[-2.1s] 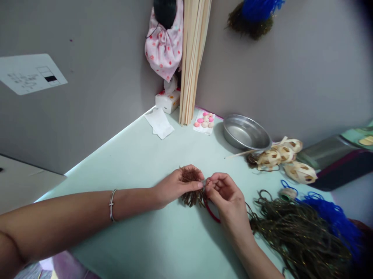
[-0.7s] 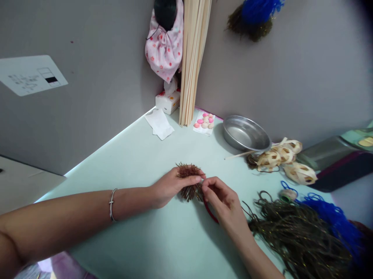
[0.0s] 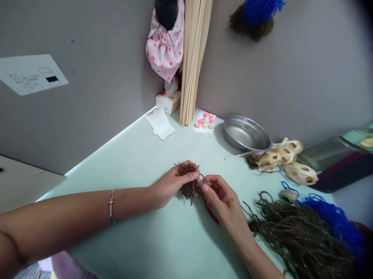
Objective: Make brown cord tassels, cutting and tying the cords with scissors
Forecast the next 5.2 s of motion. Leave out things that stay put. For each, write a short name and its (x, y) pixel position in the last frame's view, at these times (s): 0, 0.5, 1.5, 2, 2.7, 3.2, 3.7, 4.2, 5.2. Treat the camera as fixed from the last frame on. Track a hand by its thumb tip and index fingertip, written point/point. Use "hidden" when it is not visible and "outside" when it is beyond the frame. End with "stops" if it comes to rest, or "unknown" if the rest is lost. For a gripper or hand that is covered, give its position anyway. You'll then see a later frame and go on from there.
brown cord tassel: (189, 180) (192, 189) (191, 187) (191, 182) (191, 185) (192, 187) (192, 190) (193, 189) (194, 195)
left hand: (204, 173)/(199, 177) (208, 185)/(202, 184) (202, 183)/(200, 181) (204, 179)/(201, 176) (206, 180)/(201, 180) (208, 182)/(203, 181) (209, 187)/(202, 185) (205, 181)/(203, 181) (212, 192)/(205, 188)
right hand: (203, 184)/(202, 185) (205, 184)/(205, 187) (204, 184)/(204, 187) (205, 183)/(206, 188) (205, 183)/(207, 187) (207, 181)/(206, 192) (205, 185)/(206, 186) (204, 185)/(207, 187) (210, 182)/(213, 182)

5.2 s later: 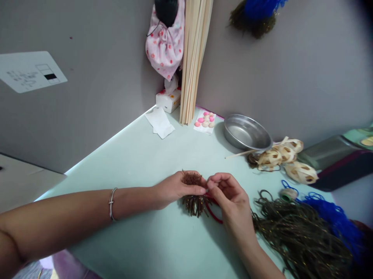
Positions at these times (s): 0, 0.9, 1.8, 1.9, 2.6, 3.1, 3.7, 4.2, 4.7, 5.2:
brown cord tassel: (194, 194) (190, 185) (193, 193) (192, 193) (193, 193) (193, 193) (192, 191) (193, 186) (193, 188) (194, 190)
left hand: (212, 191)/(206, 186) (203, 171)/(199, 176) (206, 186)/(201, 187) (205, 184)/(201, 186) (208, 185)/(202, 186) (207, 184)/(201, 186) (205, 181)/(199, 183) (203, 175)/(206, 170) (206, 181)/(203, 182) (205, 184)/(203, 185)
right hand: (210, 180)/(213, 181) (198, 187)/(200, 191) (205, 185)/(207, 185) (205, 185)/(207, 185) (204, 183)/(205, 188) (203, 184)/(204, 187) (204, 184)/(204, 189) (202, 184)/(204, 190) (205, 182)/(206, 185) (204, 183)/(204, 188)

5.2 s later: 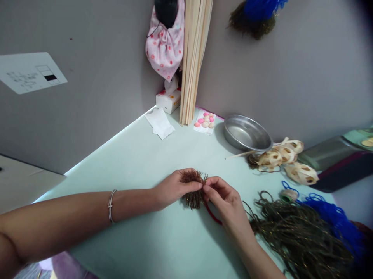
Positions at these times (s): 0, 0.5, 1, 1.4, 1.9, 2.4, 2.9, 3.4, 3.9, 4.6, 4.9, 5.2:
brown cord tassel: (194, 191) (194, 192) (194, 189) (197, 194) (195, 187) (193, 188) (197, 192) (195, 194) (192, 189) (185, 176) (189, 184) (192, 194)
left hand: (205, 185)/(203, 186) (204, 188)/(203, 187) (202, 179)/(200, 180) (206, 181)/(202, 184) (204, 172)/(204, 169) (208, 186)/(206, 176) (205, 178)/(199, 181) (207, 185)/(201, 183) (205, 180)/(200, 178) (197, 164)/(193, 166) (204, 174)/(200, 176) (209, 185)/(203, 185)
right hand: (204, 184)/(204, 189) (203, 186)/(204, 191) (203, 184)/(204, 190) (204, 185)/(205, 189) (203, 184)/(203, 190) (205, 183)/(204, 187) (205, 183)/(204, 185) (216, 177)/(207, 182) (215, 178)/(215, 186) (212, 190)/(213, 197) (208, 183)/(204, 189) (208, 183)/(207, 188)

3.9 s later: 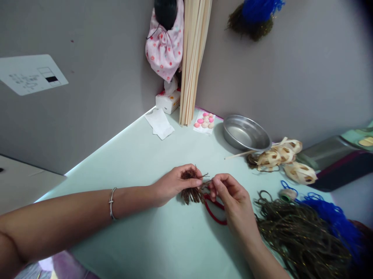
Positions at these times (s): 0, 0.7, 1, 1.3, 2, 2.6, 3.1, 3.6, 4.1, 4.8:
brown cord tassel: (192, 188) (184, 175) (188, 184) (192, 193) (191, 191) (191, 193) (190, 188) (190, 192) stops
left hand: (205, 180)/(200, 178) (196, 163)/(193, 165) (204, 174)/(199, 176) (209, 184)/(203, 184) (207, 181)/(201, 184) (204, 184)/(201, 186) (206, 178)/(200, 179) (210, 185)/(201, 185) (206, 180)/(200, 184) (204, 186)/(201, 185)
right hand: (215, 178)/(214, 186) (212, 190)/(212, 196) (208, 183)/(204, 189) (207, 182)/(207, 188) (206, 182)/(207, 192) (203, 185)/(203, 187) (203, 185)/(203, 188) (205, 183)/(204, 185) (205, 182)/(204, 186) (203, 189)/(205, 193)

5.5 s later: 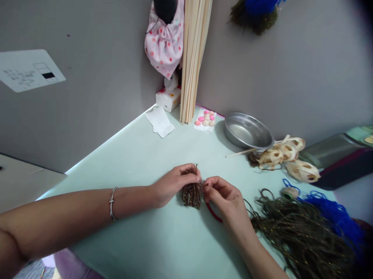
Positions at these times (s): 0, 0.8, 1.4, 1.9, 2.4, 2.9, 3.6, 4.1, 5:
right hand: (204, 184)/(204, 189) (208, 180)/(208, 186) (206, 181)/(206, 192) (204, 185)/(203, 185) (205, 184)/(206, 180) (208, 180)/(208, 178) (204, 183)/(202, 190) (206, 181)/(206, 193) (204, 184)/(204, 187)

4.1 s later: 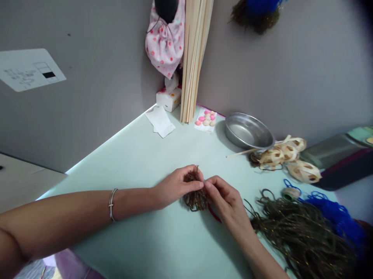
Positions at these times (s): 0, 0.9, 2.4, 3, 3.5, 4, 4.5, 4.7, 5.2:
brown cord tassel: (195, 193) (194, 190) (193, 193) (195, 189) (195, 184) (195, 184) (194, 183) (192, 180) (194, 186)
left hand: (210, 183)/(202, 183) (206, 181)/(202, 181) (206, 186)/(202, 186) (208, 180)/(204, 180) (207, 180)/(204, 176) (207, 180)/(204, 175) (206, 174)/(201, 176) (204, 171)/(200, 174) (207, 180)/(202, 180)
right hand: (207, 181)/(206, 193) (205, 184)/(205, 188) (203, 186)/(206, 186) (207, 182)/(210, 181) (207, 182)/(207, 186) (205, 183)/(206, 190) (207, 183)/(208, 180) (205, 183)/(203, 185) (208, 181)/(207, 188)

